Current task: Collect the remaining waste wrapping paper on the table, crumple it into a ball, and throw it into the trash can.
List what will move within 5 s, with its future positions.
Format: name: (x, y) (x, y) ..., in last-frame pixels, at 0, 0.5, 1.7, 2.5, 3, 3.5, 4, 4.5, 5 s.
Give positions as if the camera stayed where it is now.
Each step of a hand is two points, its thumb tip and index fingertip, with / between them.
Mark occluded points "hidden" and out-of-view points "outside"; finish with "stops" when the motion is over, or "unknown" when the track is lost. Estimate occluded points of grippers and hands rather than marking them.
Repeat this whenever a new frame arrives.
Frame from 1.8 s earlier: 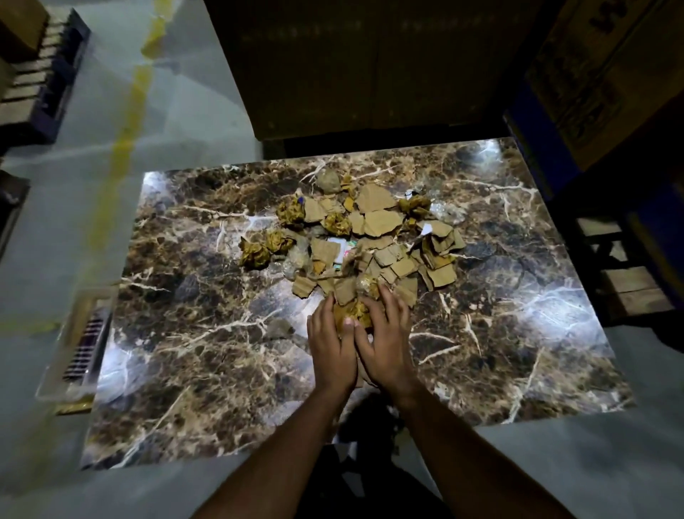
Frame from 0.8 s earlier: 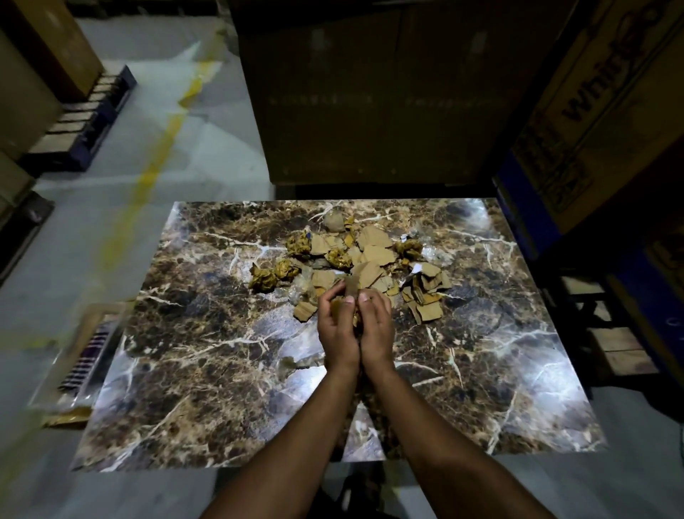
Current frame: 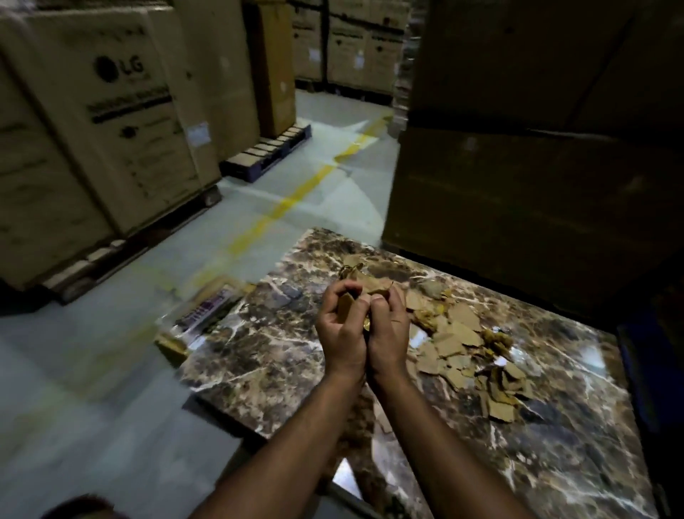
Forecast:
bunch of brown paper scraps: (363, 294) outside outside outside outside outside stops
left hand: (367, 297)/(363, 288) outside outside outside outside outside outside (173, 422)/(171, 375) (374, 387)/(371, 344)
right hand: (369, 294)/(362, 290) outside outside outside outside outside outside (187, 420)/(198, 381) (377, 392)/(393, 361)

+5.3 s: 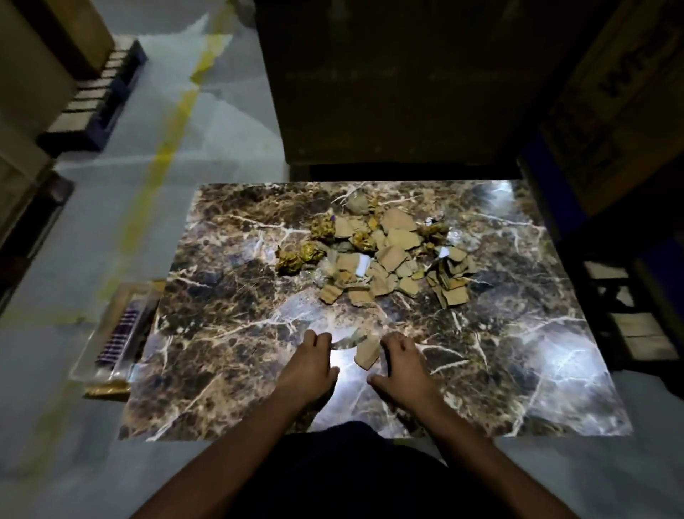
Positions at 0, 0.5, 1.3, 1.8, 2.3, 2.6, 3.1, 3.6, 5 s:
bunch of brown and white paper scraps: (390, 275) (383, 275) (356, 278) (350, 273) (357, 256) (360, 239) (344, 214) (164, 314) outside
bunch of crumpled yellow-brown wrappers: (358, 238) (358, 238) (361, 231) (358, 222) (358, 222) (358, 222) (358, 222) (358, 222) hidden
left hand: (338, 369)/(330, 344) (308, 285)/(304, 268) (344, 265)/(325, 246) (342, 266)/(340, 253) (348, 242)/(350, 232) (353, 221)/(356, 215) (335, 208)/(337, 200) (127, 333)/(133, 316) outside
right hand: (368, 378)/(383, 345) (427, 278)/(431, 264) (374, 272)/(380, 252) (352, 272)/(350, 256) (354, 251)/(352, 240) (355, 225)/(358, 224) (335, 210)/(337, 204) (141, 332)/(137, 322) outside

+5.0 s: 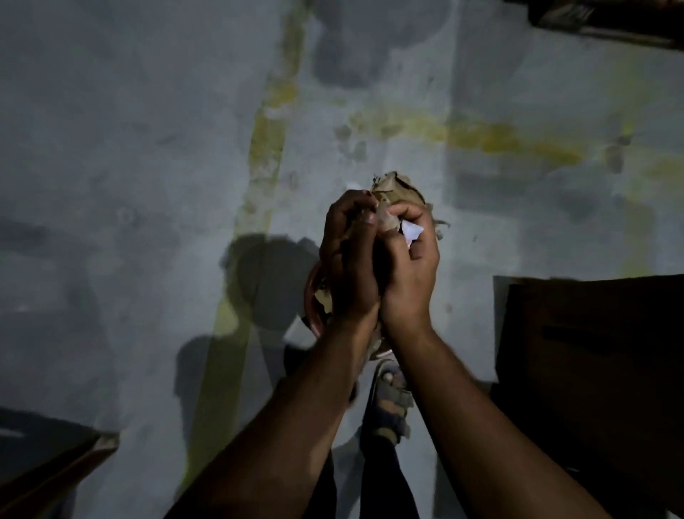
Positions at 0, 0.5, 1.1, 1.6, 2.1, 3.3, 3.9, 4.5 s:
bunch of brown and white paper scraps: (388, 219) (363, 261) (359, 285) (358, 290) (355, 298) (370, 302) stops
left hand: (370, 216)/(375, 206) (351, 261)/(353, 256) (356, 288)/(359, 275) (354, 297)/(349, 273) (351, 301)/(347, 277) (357, 323)/(345, 286) (490, 387)/(465, 254) unknown
right hand: (388, 219)/(384, 214) (362, 264)/(360, 258) (362, 291)/(364, 276) (357, 296)/(360, 269) (353, 300)/(358, 277) (362, 313)/(367, 285) (505, 377)/(527, 278) unknown

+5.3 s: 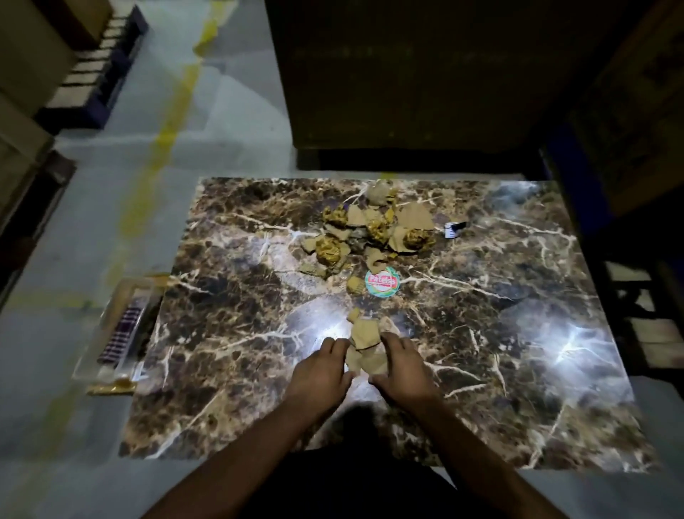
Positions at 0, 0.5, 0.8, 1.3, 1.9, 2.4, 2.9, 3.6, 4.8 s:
bunch of crumpled yellow-brown wrappers: (369, 232) (369, 232) (372, 231) (376, 251) (377, 269) (369, 275) (364, 264) (366, 242) (374, 252)
bunch of flat cardboard scraps: (366, 345) (357, 320) (357, 320) (357, 320) (371, 318) (373, 324) (374, 325) (376, 315) (405, 356)
left hand: (354, 371)/(348, 346) (310, 253)/(304, 240) (344, 240)/(335, 219) (364, 193)/(359, 181) (357, 233)/(356, 219) (330, 243)/(329, 227) (356, 252)/(344, 237) (368, 228)/(361, 219) (386, 239)/(368, 230)
right hand: (371, 382)/(381, 338) (442, 228)/(449, 217) (413, 226)/(412, 217) (405, 196)/(407, 182) (424, 237)/(417, 222) (398, 234)/(394, 217) (367, 252)/(366, 236) (371, 234)/(362, 213) (408, 218)/(385, 199)

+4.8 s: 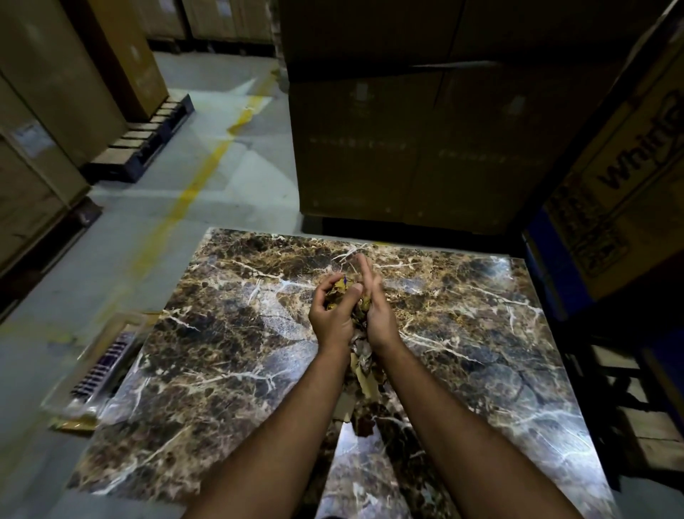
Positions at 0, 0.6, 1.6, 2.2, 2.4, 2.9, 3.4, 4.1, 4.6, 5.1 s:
bunch of crumpled yellow-brown wrappers: (347, 299) (311, 305) (274, 351) (283, 346) (307, 336) (313, 323) (192, 371) outside outside outside
left hand: (357, 287)/(343, 278) (320, 293)/(306, 284) (264, 326)/(265, 329) (279, 327)/(280, 331) (288, 311)/(303, 317) (316, 313)/(317, 303) (178, 370)/(183, 342) outside outside outside
right hand: (374, 269)/(359, 253) (417, 335)/(412, 322) (340, 394)/(351, 356) (356, 366)/(359, 367) (324, 362)/(322, 357) (329, 322)/(318, 301) (191, 359)/(188, 329) outside outside outside

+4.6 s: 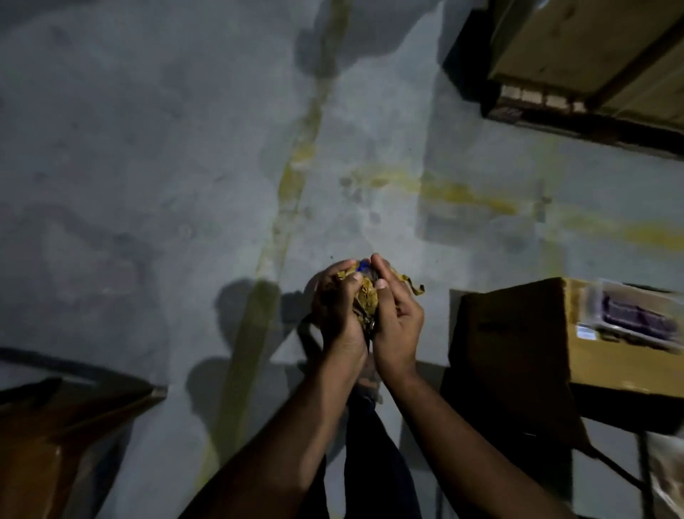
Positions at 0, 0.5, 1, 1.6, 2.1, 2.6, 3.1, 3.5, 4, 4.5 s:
bunch of crumpled yellow-brown wrappers: (364, 293) (344, 288) (348, 290) (348, 298) (351, 294) (351, 294) (351, 294) (351, 294) hidden hidden
left hand: (363, 272)/(364, 271) (335, 279)/(333, 280) (344, 292)/(340, 278) (348, 299)/(340, 284) (350, 299)/(340, 278) (402, 339)/(403, 298) outside outside outside outside
right hand: (379, 278)/(375, 257) (353, 279)/(350, 271) (356, 294)/(357, 279) (345, 295)/(346, 280) (355, 293)/(353, 276) (412, 337)/(416, 301) outside outside outside outside

